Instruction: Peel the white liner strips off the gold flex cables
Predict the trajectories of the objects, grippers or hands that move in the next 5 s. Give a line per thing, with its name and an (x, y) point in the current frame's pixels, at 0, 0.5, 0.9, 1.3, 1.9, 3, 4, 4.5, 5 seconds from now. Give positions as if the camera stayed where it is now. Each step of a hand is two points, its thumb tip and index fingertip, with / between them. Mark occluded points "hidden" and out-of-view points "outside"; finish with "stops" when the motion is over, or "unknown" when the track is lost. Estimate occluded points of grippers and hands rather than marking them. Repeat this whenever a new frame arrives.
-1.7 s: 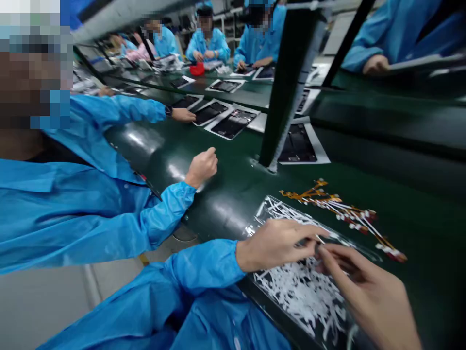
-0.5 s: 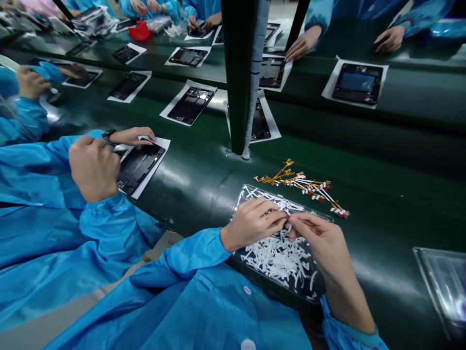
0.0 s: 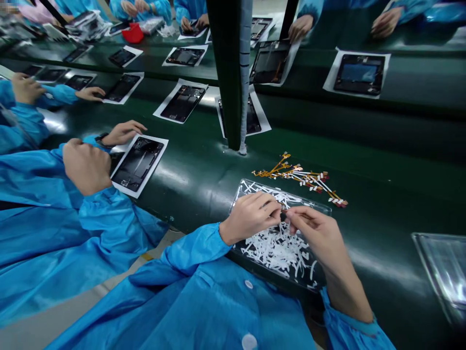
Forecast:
gold flex cable: (285, 215) (282, 213) (284, 215) (283, 214) (332, 221) (289, 213) (286, 205) (280, 205) (210, 177)
left hand: (276, 210)/(275, 210) (272, 202)/(277, 204) (284, 216)/(285, 207) (283, 213)/(282, 209) (258, 208)/(263, 209) (288, 216)/(289, 213) (287, 206)/(289, 210) (281, 210)/(283, 214) (195, 173)/(200, 175)
right hand: (288, 214)/(286, 216) (285, 223)/(284, 218) (285, 221)/(284, 216) (286, 219)/(285, 217) (325, 231)/(320, 210) (296, 218)/(295, 218) (289, 215)/(291, 211) (286, 208)/(287, 208) (309, 200)/(310, 206)

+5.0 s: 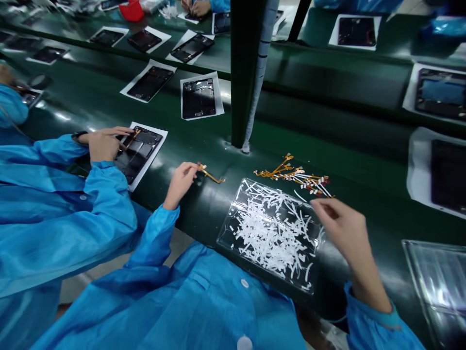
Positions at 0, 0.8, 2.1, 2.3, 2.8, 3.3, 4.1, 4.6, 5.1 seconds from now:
gold flex cable: (210, 175) (195, 165) (195, 165) (195, 165) (195, 165) (195, 165) (195, 165) (195, 165) hidden
gold flex cable: hidden (325, 197) (281, 217) (287, 215) (283, 217) (280, 216) (283, 221) (281, 221) (320, 227)
left hand: (195, 169)/(200, 172) (243, 195)/(249, 194) (276, 210)/(281, 209) (280, 218)/(284, 212) (280, 217)/(280, 214) (274, 209)/(279, 209) (281, 216)/(281, 217) (281, 219)/(278, 218) (261, 208)/(265, 205)
right hand: (311, 204)/(310, 209) (332, 191)/(331, 192) (285, 223)/(284, 220) (290, 220)/(287, 220) (283, 220)/(280, 216) (285, 222)/(283, 219) (286, 226)/(282, 223) (284, 227)/(280, 222) (313, 239)/(312, 209)

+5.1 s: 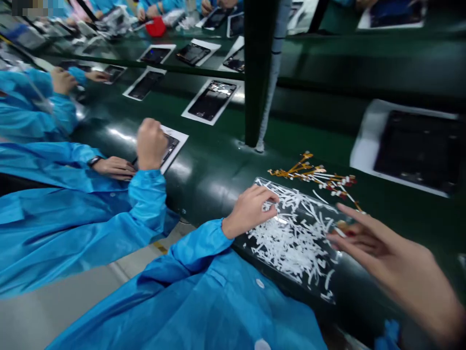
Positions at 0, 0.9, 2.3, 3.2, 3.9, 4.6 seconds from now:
gold flex cable: (344, 229) (302, 218) (293, 202) (202, 153) stops
gold flex cable: hidden hidden hidden hidden (283, 164) (273, 171)
left hand: (276, 207)/(281, 204) (305, 221)/(300, 218) (285, 202)/(286, 203) (210, 168)/(213, 165) (215, 170)/(219, 170) (257, 176)/(262, 164)
right hand: (334, 241)/(335, 210) (310, 217)/(310, 220) (312, 212)/(311, 213) (306, 164)/(301, 159) (286, 162)/(285, 166) (271, 176)/(274, 180)

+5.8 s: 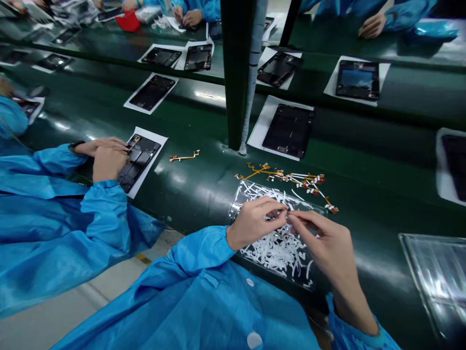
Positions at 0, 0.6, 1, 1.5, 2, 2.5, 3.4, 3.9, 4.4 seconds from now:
gold flex cable: (288, 216) (287, 212) (292, 214) (292, 213) (293, 216) (295, 219) (301, 214) (299, 217) (292, 206)
left hand: (286, 212)/(289, 209) (281, 209)/(286, 209) (288, 217)/(289, 214) (279, 205)/(281, 203) (283, 199)/(282, 190) (292, 221)/(294, 220) (297, 219)/(298, 215) (300, 219)/(297, 218) (294, 208)/(291, 211)
right hand: (291, 219)/(286, 214) (292, 221)/(290, 218) (294, 218)/(288, 217) (296, 217)/(292, 221) (295, 224)/(293, 221) (295, 226)/(290, 225) (311, 225)/(303, 207) (307, 219)/(303, 219) (299, 220)/(300, 225)

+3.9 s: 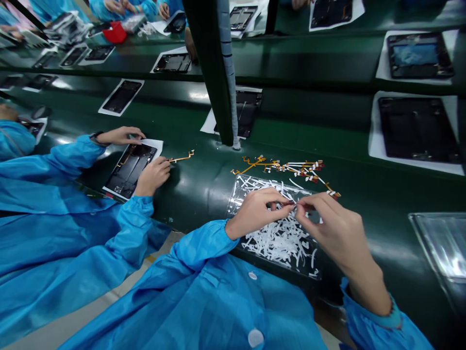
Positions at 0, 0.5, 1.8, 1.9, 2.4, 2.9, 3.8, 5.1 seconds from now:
gold flex cable: (294, 205) (286, 196) (227, 178) (212, 178) (196, 176) stops
gold flex cable: hidden hidden hidden hidden hidden hidden (268, 173) (279, 205)
left hand: (294, 208)/(291, 207) (287, 197)/(285, 201) (217, 173)/(219, 181) (198, 169)/(202, 178) (171, 179)/(172, 172) (183, 186)/(188, 182) (237, 186)/(243, 181) (261, 193)/(269, 189)
right hand: (301, 207)/(297, 207) (293, 209)/(294, 213) (272, 222)/(279, 230) (268, 213)/(270, 214) (251, 167)/(251, 171) (241, 172)/(236, 168) (278, 171)/(281, 170) (281, 202)/(280, 201)

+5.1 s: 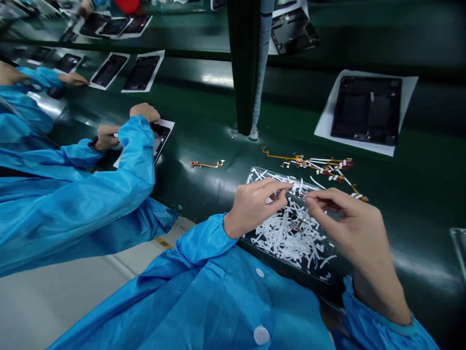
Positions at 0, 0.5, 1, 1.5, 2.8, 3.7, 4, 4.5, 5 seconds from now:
gold flex cable: (303, 206) (300, 203) (296, 201) (297, 199) (297, 203) (299, 207) (295, 207) (293, 207) (288, 199)
left hand: (283, 190)/(292, 187) (291, 192)/(295, 189) (290, 198)/(290, 196) (286, 191)/(293, 180) (278, 193)/(278, 195) (293, 207)/(293, 206) (292, 207)/(290, 204) (291, 208)/(291, 206) (295, 201)/(284, 197)
right hand: (306, 202)/(303, 201) (299, 200)/(299, 200) (295, 200)/(295, 198) (302, 201)/(301, 204) (305, 210)/(302, 208) (300, 214)/(297, 183) (303, 210)/(298, 185) (298, 208)/(298, 208) (292, 208)/(292, 211)

